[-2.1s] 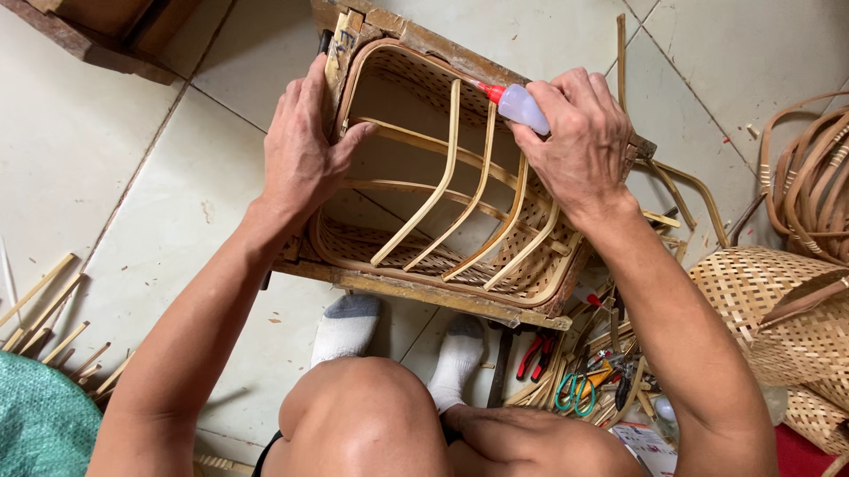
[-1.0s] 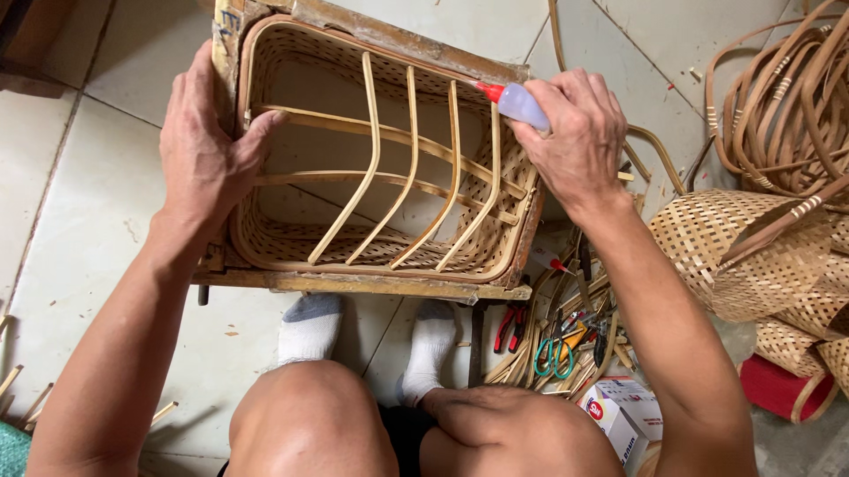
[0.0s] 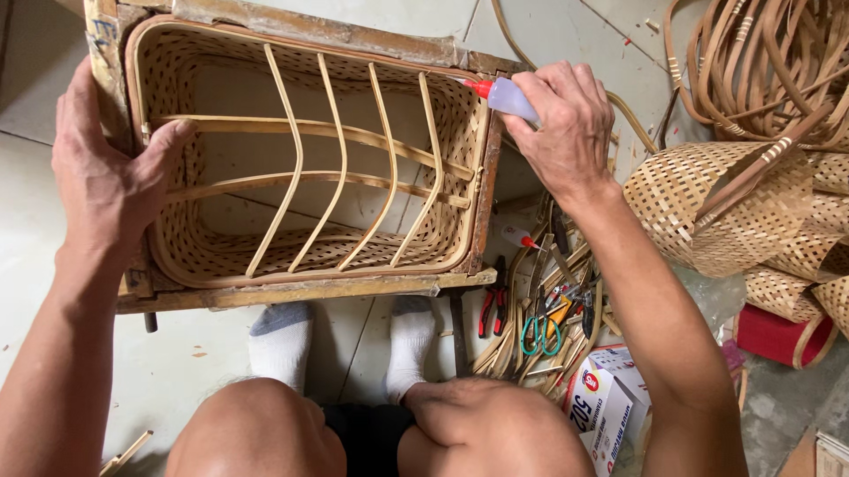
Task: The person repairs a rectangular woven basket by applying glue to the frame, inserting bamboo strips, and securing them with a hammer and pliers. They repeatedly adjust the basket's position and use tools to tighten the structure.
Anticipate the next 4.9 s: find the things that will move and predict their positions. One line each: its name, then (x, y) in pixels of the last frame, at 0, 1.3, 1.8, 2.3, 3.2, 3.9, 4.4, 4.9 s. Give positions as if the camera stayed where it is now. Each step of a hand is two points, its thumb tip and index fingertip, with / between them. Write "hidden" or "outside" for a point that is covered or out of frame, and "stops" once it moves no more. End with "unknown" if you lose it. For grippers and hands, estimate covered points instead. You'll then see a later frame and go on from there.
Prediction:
small glue bottle with red nozzle: (508, 97) (494, 178) (491, 176) (482, 215) (473, 242) (471, 273) (465, 281) (463, 310)
left hand: (189, 136)/(102, 62) (183, 135)/(127, 77) (181, 138)/(123, 76) (171, 142)/(113, 81) (163, 136)/(115, 96) (149, 129)/(145, 115) (170, 119)/(167, 115) (156, 153)/(144, 142)
right hand: (504, 106)/(516, 81) (496, 176)/(488, 188) (491, 174)/(484, 188) (483, 213)/(478, 226) (470, 239)/(469, 252) (469, 268)/(467, 276) (462, 278)/(459, 285) (451, 318)/(459, 303)

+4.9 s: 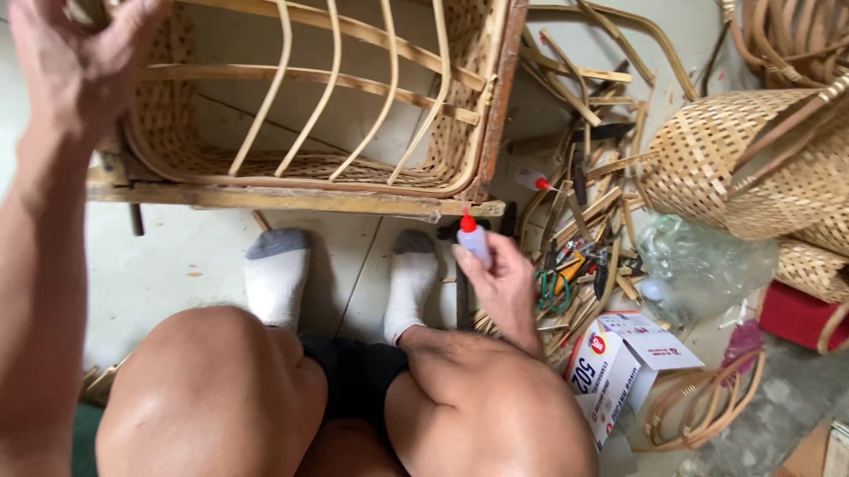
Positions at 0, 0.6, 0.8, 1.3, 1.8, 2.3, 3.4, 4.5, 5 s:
small glue bottle with red nozzle: (474, 242) (482, 209) (479, 210) (441, 212) (428, 213) (402, 212) (321, 206) (267, 212) (154, 110)
left hand: (144, 23)/(132, 11) (272, 195)/(285, 216) (273, 197)/(285, 213) (278, 203)/(284, 219) (282, 206)/(285, 224) (283, 205)/(288, 223) (246, 210)/(266, 230) (240, 215)/(253, 232) (191, 212)/(220, 229)
right hand: (460, 249)/(470, 236) (484, 224)/(493, 192) (486, 224)/(491, 194) (444, 227)/(448, 195) (429, 229)/(431, 195) (405, 224)/(404, 193) (334, 217)/(321, 187) (283, 224)/(264, 192) (170, 80)/(123, 75)

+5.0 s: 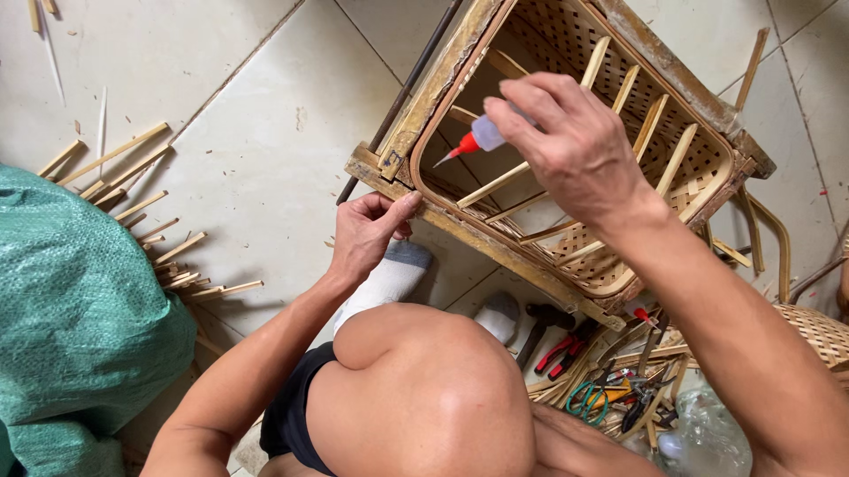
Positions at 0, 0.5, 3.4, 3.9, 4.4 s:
small glue bottle with red nozzle: (487, 131) (454, 117) hidden (654, 35) (666, 40)
right hand: (514, 120)/(495, 102) (478, 109)/(456, 88) unknown

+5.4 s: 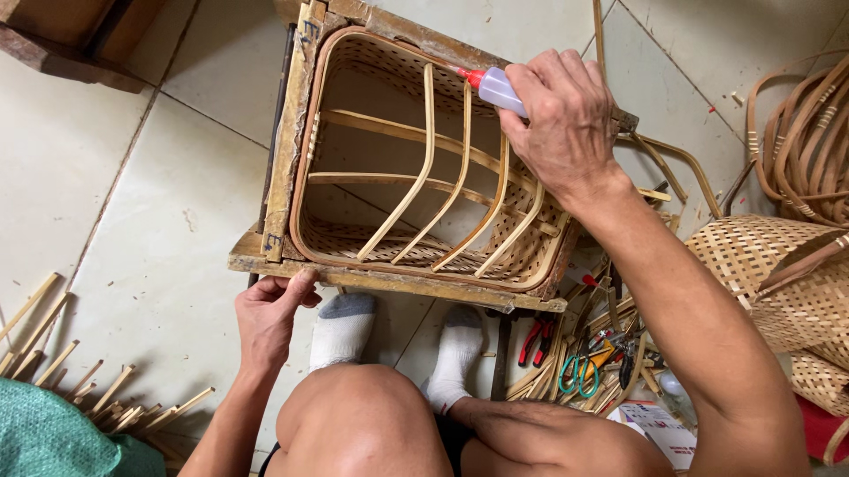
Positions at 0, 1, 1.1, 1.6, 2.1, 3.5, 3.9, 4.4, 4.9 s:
small glue bottle with red nozzle: (499, 89) (567, 117) (589, 123) (602, 138) (605, 217) (556, 289) (551, 289) (533, 320) (536, 320)
left hand: (306, 275)/(310, 285) (298, 274)/(302, 282) (298, 274)/(301, 281) (325, 279)/(328, 286) (334, 280)/(340, 292) (363, 281)/(363, 284) (370, 279)/(372, 284) (374, 282)/(374, 284) (380, 265)/(379, 278)
right hand: (503, 100)/(514, 82) (573, 133)/(585, 108) (595, 138)/(608, 113) (602, 146)/(620, 123) (611, 222)/(592, 219) (563, 290)/(550, 293) (556, 289)/(542, 294) (538, 322)/(527, 329) (529, 332)/(550, 307)

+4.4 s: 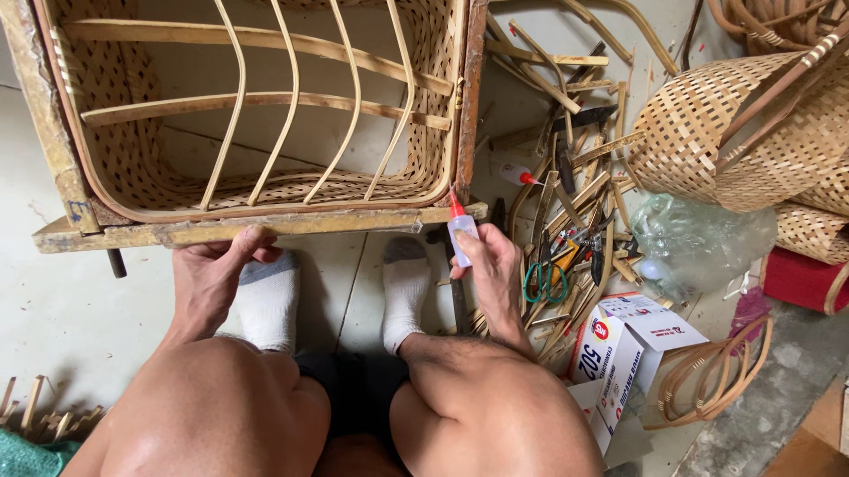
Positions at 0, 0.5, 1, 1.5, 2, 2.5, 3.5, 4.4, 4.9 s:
small glue bottle with red nozzle: (463, 236) (447, 234) (434, 236) (396, 233) (361, 231) (328, 231) (243, 228) (613, 2) outside
rectangular woven basket in wooden frame: (259, 73) (259, 73) (259, 73) (259, 73) (259, 73) (259, 73) (259, 73) (259, 73) (283, 68)
left hand: (258, 230)/(268, 232) (248, 208)/(265, 223) (281, 215)/(291, 234) (283, 217)/(295, 238) (287, 220)/(298, 236) (269, 223)/(289, 235) (214, 232)/(244, 240) unknown
right hand: (465, 236)/(460, 247) (444, 248)/(456, 215) (438, 248)/(442, 222) (401, 244)/(400, 218) (366, 243)/(362, 215) (334, 246)/(328, 213) (257, 240)/(243, 213) (594, 17)/outside outside

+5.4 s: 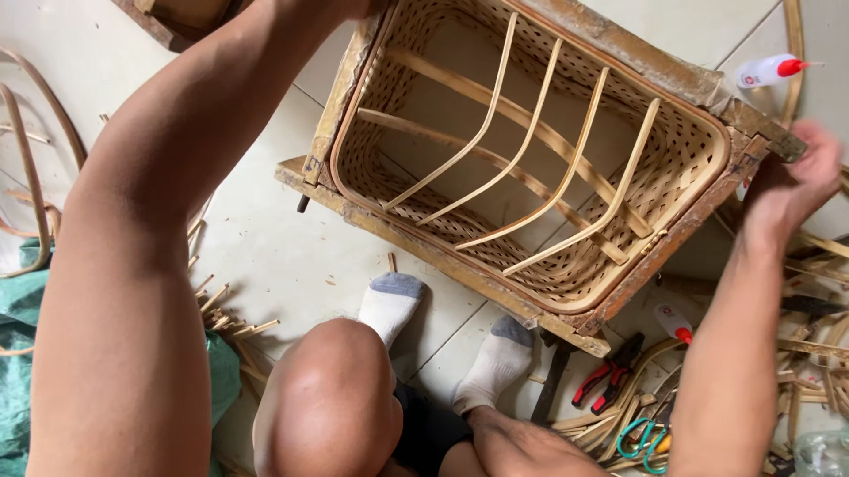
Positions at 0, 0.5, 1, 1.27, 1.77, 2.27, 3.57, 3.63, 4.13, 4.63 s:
small glue bottle with red nozzle: (767, 72) (767, 72) (767, 72) (767, 72) (767, 72) (741, 97) (492, 144) (493, 139) (485, 150) (526, 135)
rectangular woven basket in wooden frame: (524, 143) (542, 175) (540, 144) (488, 135) (481, 126) (462, 117) (467, 140) (468, 136) (487, 121) (480, 130)
left hand: (309, 10)/(297, 4) (210, 19)/outside outside (281, 0)/outside (354, 92)/(355, 73) (380, 138)/(340, 59) (457, 74)/(502, 48) (456, 74)/(498, 50) (461, 83)/(465, 61) (455, 73)/(465, 60)
right hand: (778, 132)/(786, 115) outside/(802, 222) (649, 355)/(652, 351) (518, 367)/(532, 374) (460, 348)/(466, 330) (724, 83)/(760, 89) (504, 155)/(503, 125) (507, 153)/(504, 124) (503, 141)/(488, 122) (547, 143)/(541, 122)

